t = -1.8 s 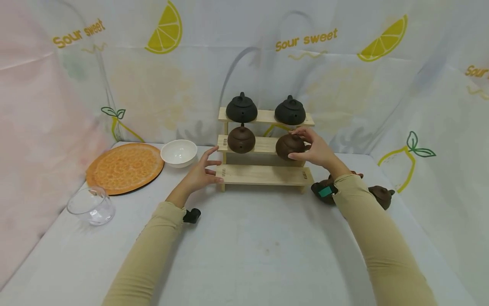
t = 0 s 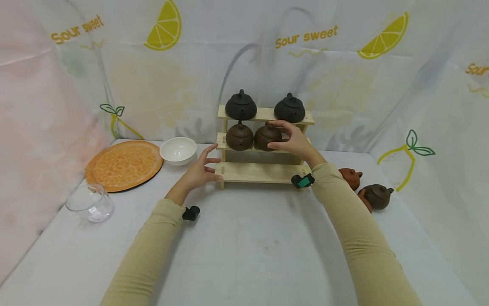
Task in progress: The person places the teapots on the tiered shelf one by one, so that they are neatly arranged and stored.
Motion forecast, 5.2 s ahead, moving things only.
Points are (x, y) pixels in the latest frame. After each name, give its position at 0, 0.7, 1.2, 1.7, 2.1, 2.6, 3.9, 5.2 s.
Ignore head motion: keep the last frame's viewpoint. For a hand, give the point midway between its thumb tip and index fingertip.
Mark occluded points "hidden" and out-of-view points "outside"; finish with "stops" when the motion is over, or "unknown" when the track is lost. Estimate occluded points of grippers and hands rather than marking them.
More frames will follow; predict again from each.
red clay teapot: (364, 201) (364, 201) (364, 201) (364, 201) (364, 201) (364, 201) (357, 207) (352, 211)
right hand: (266, 133) (281, 142) (299, 155) (316, 168) (329, 178) (343, 189) (351, 206) (347, 208)

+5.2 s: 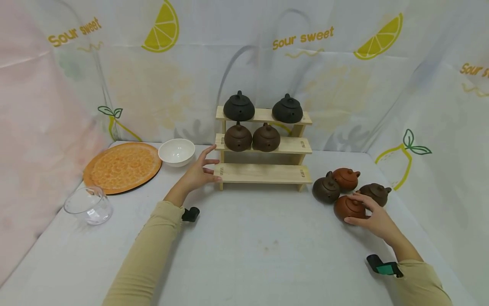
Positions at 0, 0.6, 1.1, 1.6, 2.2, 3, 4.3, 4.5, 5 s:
red clay teapot: (349, 209) (346, 211) (336, 193) (314, 166) (298, 145) (293, 142) stops
right hand: (345, 207) (342, 211) (332, 194) (311, 166) (293, 144) (291, 140) (312, 159) (315, 167) (325, 183)

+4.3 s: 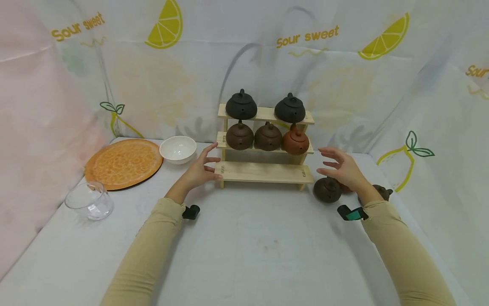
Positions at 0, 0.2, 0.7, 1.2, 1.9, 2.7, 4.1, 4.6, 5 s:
dark brown clay teapot: (327, 190) (327, 190) (327, 190) (328, 190) (321, 191) (325, 193) (278, 182) (256, 175) (241, 172)
right hand: (314, 159) (317, 167) (326, 183) (328, 192) (318, 190) (320, 191) (273, 183) (250, 176) (235, 172)

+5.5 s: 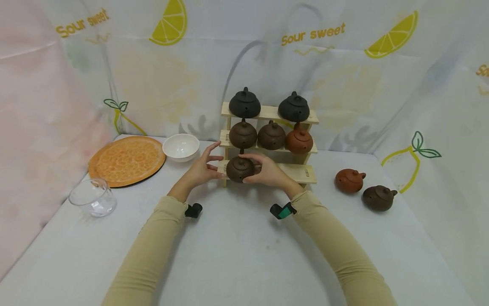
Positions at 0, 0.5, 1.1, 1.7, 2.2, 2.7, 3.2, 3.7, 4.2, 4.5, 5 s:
red clay teapot: (349, 181) (349, 181) (349, 181) (349, 181) (349, 181) (349, 181) (350, 181) (347, 180) (338, 184) (337, 185) (325, 180)
right hand: (237, 168) (237, 168) (260, 173) (289, 178) (315, 179) (340, 178) (346, 173) (337, 177) (328, 183) (328, 185) (318, 181)

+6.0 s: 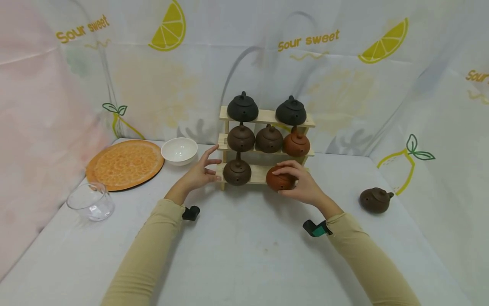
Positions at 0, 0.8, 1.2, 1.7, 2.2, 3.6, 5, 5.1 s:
red clay teapot: (280, 178) (265, 171) stops
right hand: (272, 183) (257, 177) (259, 177) (274, 180) (294, 183) (355, 196) (368, 194) (368, 193)

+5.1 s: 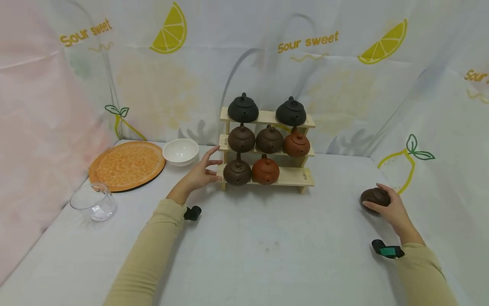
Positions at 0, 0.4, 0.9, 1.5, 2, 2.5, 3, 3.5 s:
dark brown clay teapot: (375, 201) (372, 202) (348, 194) (322, 182) (300, 180) (294, 175) stops
right hand: (368, 192) (364, 195) (342, 191) (315, 183) (294, 182) (289, 175) (291, 174) unknown

